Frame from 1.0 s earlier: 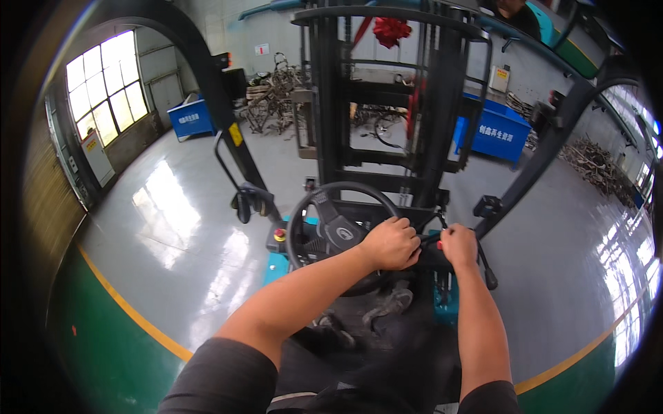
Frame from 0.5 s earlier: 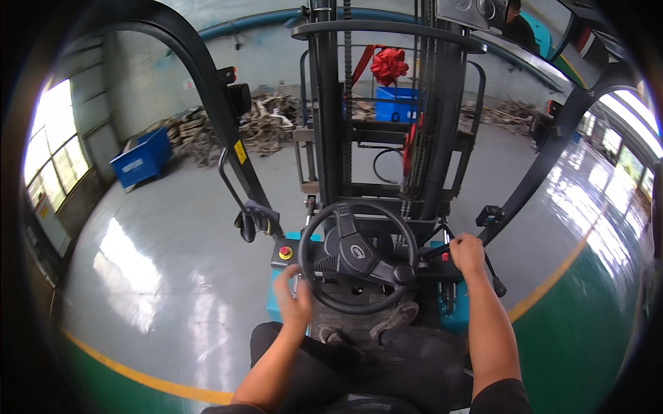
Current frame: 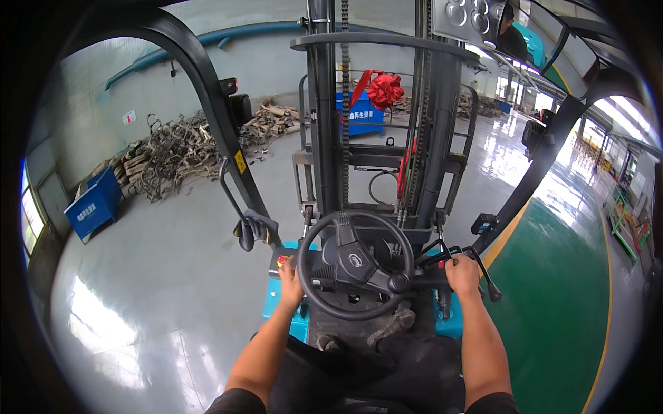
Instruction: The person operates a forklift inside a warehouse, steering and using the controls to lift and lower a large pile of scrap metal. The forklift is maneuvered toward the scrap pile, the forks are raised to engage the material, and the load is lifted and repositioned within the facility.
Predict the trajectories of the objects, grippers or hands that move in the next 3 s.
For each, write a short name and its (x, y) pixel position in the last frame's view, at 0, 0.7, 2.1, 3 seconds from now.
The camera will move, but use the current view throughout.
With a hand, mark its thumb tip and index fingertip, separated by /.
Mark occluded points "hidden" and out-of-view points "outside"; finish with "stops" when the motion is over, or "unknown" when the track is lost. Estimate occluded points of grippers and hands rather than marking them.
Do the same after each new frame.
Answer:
black control lever with red tip: (456, 265) (459, 248) (461, 283) (458, 263)
left hand: (302, 268)/(294, 258) (301, 257)/(291, 247) (366, 301)/(362, 299) (339, 229)/(331, 231)
right hand: (453, 260)/(455, 259) (455, 239)/(456, 240) (457, 278)/(462, 268) (457, 261)/(457, 252)

